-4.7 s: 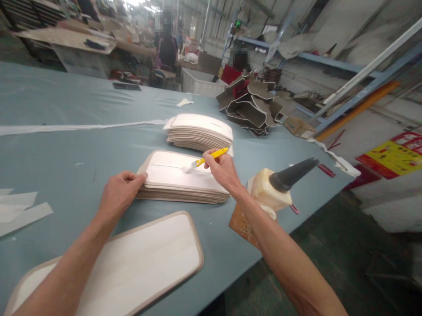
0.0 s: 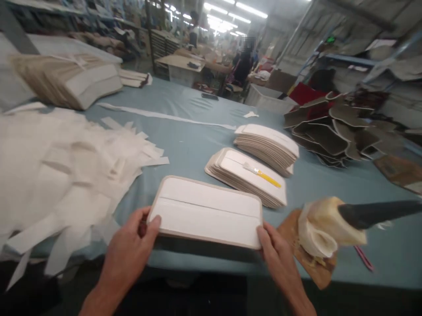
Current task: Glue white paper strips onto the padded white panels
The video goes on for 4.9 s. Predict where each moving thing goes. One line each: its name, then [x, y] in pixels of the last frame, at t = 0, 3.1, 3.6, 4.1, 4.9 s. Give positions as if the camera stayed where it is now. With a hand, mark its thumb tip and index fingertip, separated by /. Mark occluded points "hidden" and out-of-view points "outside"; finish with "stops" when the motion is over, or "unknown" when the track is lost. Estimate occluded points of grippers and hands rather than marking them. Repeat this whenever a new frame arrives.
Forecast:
white padded panel with beige trim: [208, 212] [200, 219] stops
white paper strip: hidden hidden [116, 107] [192, 155] [193, 227]
right hand: [258, 226]/[250, 225] [78, 139]/[90, 130] [103, 100]/[124, 116] [184, 154]/[194, 167] [174, 208]/[182, 216]

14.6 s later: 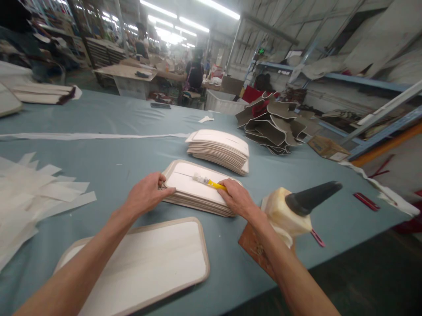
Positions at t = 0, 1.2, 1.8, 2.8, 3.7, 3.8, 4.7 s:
yellow-handled glue brush: [210, 183] [197, 168] [225, 177] [270, 191] [257, 205] [258, 202] [257, 194]
left hand: [173, 188]/[165, 184] [175, 196]/[177, 194] [177, 196]/[177, 191] [179, 195]/[176, 186] [178, 195]/[177, 187] [178, 195]/[177, 187] [161, 178]/[157, 179]
right hand: [219, 190]/[217, 188] [194, 160]/[194, 168] [223, 170]/[223, 177] [268, 184]/[264, 189] [237, 209]/[245, 204] [238, 207]/[244, 202] [236, 193]/[242, 191]

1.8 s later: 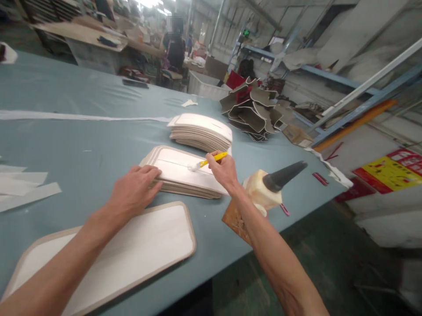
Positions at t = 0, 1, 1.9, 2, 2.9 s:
yellow-handled glue brush: [210, 161] [250, 172] [239, 186] [240, 183] [238, 175]
left hand: [160, 182]/[160, 177] [162, 181]/[158, 172] [162, 181]/[160, 174] [161, 181]/[160, 173] [141, 164]/[136, 166]
right hand: [208, 154]/[207, 162] [249, 167]/[245, 172] [220, 192]/[227, 186] [221, 189]/[227, 185] [220, 177]/[225, 175]

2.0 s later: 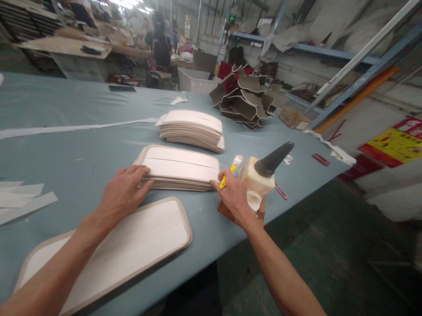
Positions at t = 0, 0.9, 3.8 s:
yellow-handled glue brush: [229, 173] [228, 166] [200, 220]
white padded panel with beige trim: [181, 164] [173, 159] [110, 255]
left hand: [151, 180]/[150, 173] [127, 166]/[125, 168] unknown
right hand: [214, 181]/[219, 176] [209, 169]/[215, 167] [180, 254]/[186, 239]

